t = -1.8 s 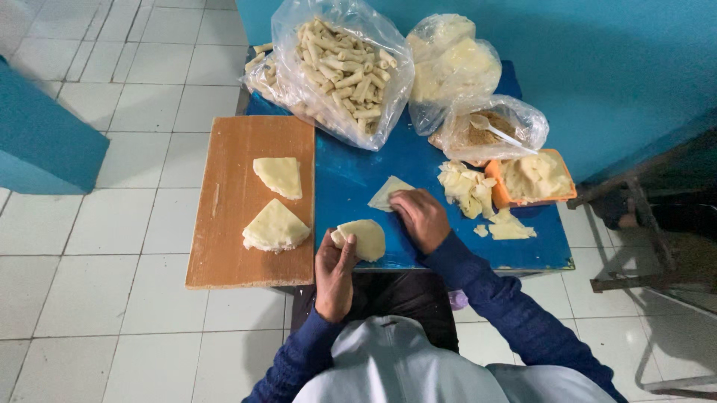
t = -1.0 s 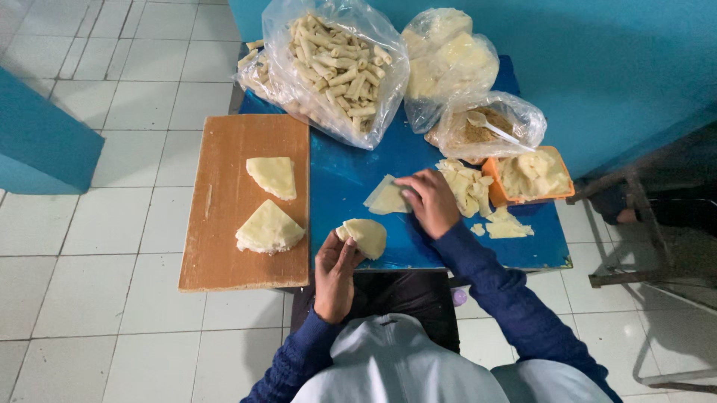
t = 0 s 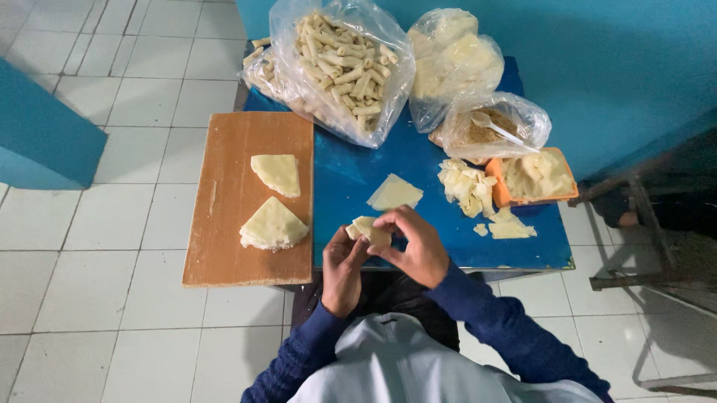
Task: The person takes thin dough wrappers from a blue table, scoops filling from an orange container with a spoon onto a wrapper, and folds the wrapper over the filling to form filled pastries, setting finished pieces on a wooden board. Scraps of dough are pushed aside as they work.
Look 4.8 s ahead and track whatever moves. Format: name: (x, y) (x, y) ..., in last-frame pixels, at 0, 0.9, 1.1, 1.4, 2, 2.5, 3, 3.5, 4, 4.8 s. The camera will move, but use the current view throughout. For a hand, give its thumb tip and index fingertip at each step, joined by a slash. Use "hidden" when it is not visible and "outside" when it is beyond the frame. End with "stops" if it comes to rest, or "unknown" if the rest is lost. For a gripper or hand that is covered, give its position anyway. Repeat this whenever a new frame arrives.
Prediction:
thin dough wrapper: hidden hidden hidden hidden (391, 260) (435, 205) (395, 223) (402, 219) stops
thin dough wrapper: (367, 231) (362, 235) (364, 236) (369, 230) (381, 252) (371, 247) (365, 243) (385, 245) (400, 233) (408, 232)
left hand: (364, 236)/(368, 226) (350, 240)/(364, 233) (354, 239)/(366, 232) (351, 235)/(370, 232) (383, 257)/(379, 261) (361, 248)/(356, 248) (363, 246)/(355, 245) (383, 250)/(371, 239) (389, 239)/(388, 217) (414, 259)/(405, 223)
right hand: (375, 244)/(383, 224) (404, 217)/(398, 208) (407, 225)/(397, 214) (398, 229)/(394, 216) (399, 255)/(396, 255) (449, 198)/(449, 196) (410, 242)/(401, 230) (402, 240)/(410, 237) (411, 221)/(418, 217) (406, 200)/(409, 198)

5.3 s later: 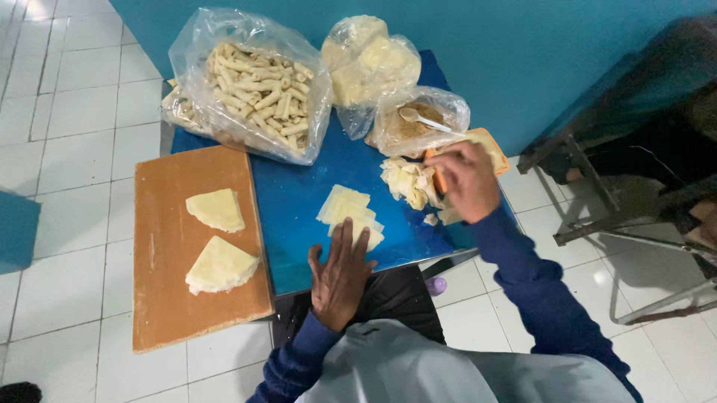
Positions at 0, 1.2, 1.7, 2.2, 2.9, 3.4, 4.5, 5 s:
left hand: (373, 262)/(365, 229) (370, 265)/(363, 232) (359, 262)/(339, 228) (362, 263)/(334, 228) (360, 256)/(332, 222) (360, 256)/(332, 222) (358, 254)/(333, 221) (344, 241)/(330, 219)
right hand: (444, 169)/(431, 163) (479, 181)/(480, 170) (398, 227)/(365, 218) (383, 222)/(356, 208) (376, 205)/(340, 193) (373, 203)/(337, 192) (380, 200)/(346, 186) (433, 118)/(436, 118)

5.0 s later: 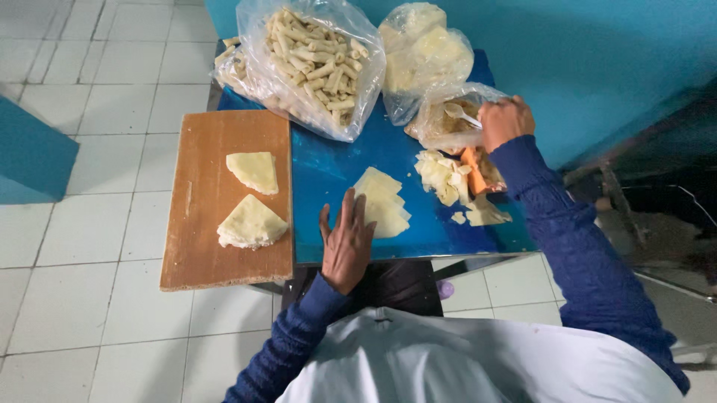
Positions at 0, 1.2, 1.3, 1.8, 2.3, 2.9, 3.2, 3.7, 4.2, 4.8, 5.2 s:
white plastic spoon: (466, 116) (478, 125) (476, 128) (401, 219) (402, 224) (487, 126) stops
left hand: (371, 223)/(361, 198) (364, 231)/(358, 227) (365, 229)/(361, 225) (365, 226)/(359, 225) (370, 226)/(363, 222) (374, 229)/(367, 221) (375, 245)/(370, 226) (375, 243)/(375, 221) (379, 245)/(374, 224) (364, 234)/(355, 223) (366, 233)/(360, 226)
right hand: (480, 117)/(483, 116) (504, 130)/(501, 128) (504, 136)/(498, 131) (424, 219)/(420, 216) (438, 231)/(421, 220) (503, 135)/(501, 132) (414, 232)/(411, 221) (404, 224)/(400, 219) (414, 230)/(409, 211) (412, 228)/(414, 207) (403, 226)/(409, 219)

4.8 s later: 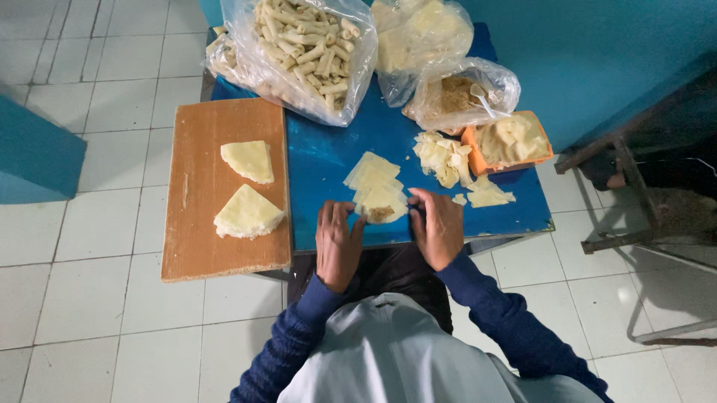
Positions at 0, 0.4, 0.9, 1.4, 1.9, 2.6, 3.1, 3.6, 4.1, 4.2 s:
thin dough wrapper: (382, 208) (383, 210) (382, 210) (383, 210) (384, 206) (381, 208) (381, 207) (376, 195) (373, 183) (371, 184)
left hand: (362, 220)/(351, 209) (364, 218)/(357, 212) (368, 213)/(368, 209) (383, 230)/(377, 207) (376, 203)/(376, 204) (376, 209)/(374, 208) (377, 202)/(373, 201) (370, 202)/(368, 192) (368, 224)/(372, 203) (367, 225)/(371, 206)
right hand: (410, 212)/(411, 190) (401, 211)/(407, 202) (398, 212)/(392, 200) (399, 214)/(397, 210) (389, 201)/(387, 197) (384, 214)/(388, 206) (386, 207)/(388, 199) (399, 211)/(386, 193) (398, 182)/(367, 158) (389, 185)/(365, 160)

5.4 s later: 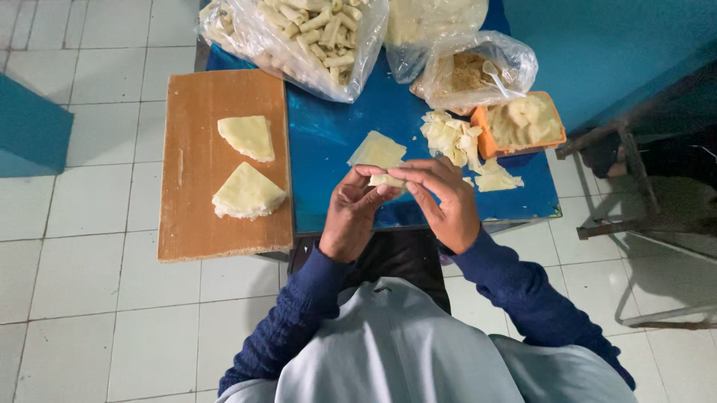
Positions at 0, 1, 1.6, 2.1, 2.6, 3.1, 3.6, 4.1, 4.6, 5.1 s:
white plastic spoon: (496, 79) (496, 79) (495, 71) (483, 64) (475, 80) (415, 159) (403, 185) (488, 64) (483, 73) (483, 73)
left hand: (383, 188)/(381, 174) (369, 193)/(358, 189) (372, 191)/(366, 192) (369, 193)/(364, 188) (369, 193)/(362, 185) (365, 188)/(359, 179) (369, 190)/(358, 175) (377, 187)/(369, 173) (380, 206)/(374, 180) (384, 207)/(380, 178)
right hand: (406, 184)/(397, 172) (423, 165)/(420, 161) (499, 75)/(495, 79) (498, 56)/(498, 60) (488, 72)/(483, 75) (432, 157)/(427, 154) (425, 192)/(411, 180) (502, 64)/(507, 55) (412, 179)/(418, 177) (412, 180)/(420, 178)

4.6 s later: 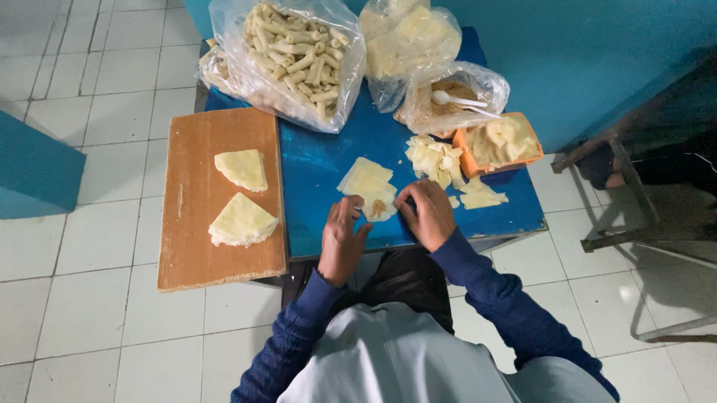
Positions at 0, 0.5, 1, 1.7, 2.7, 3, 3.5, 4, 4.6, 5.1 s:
thin dough wrapper: (379, 208) (378, 208) (376, 209) (377, 200) (373, 202) (372, 202) (371, 202) (374, 201) (371, 199) (367, 193)
left hand: (369, 227)/(361, 204) (373, 229)/(366, 201) (374, 230)/(367, 203) (372, 213)/(370, 205) (365, 203)/(370, 202) (372, 210)/(368, 199) (362, 211)/(361, 196) (367, 202)/(368, 201) (365, 200)/(365, 194) (361, 218)/(363, 202)
right hand: (398, 201)/(403, 198) (398, 202)/(404, 199) (396, 211)/(385, 197) (385, 195)/(386, 191) (380, 204)/(378, 197) (381, 199)/(378, 194) (378, 198)/(377, 195) (380, 196)/(377, 186) (384, 202)/(374, 190) (387, 194)/(364, 174)

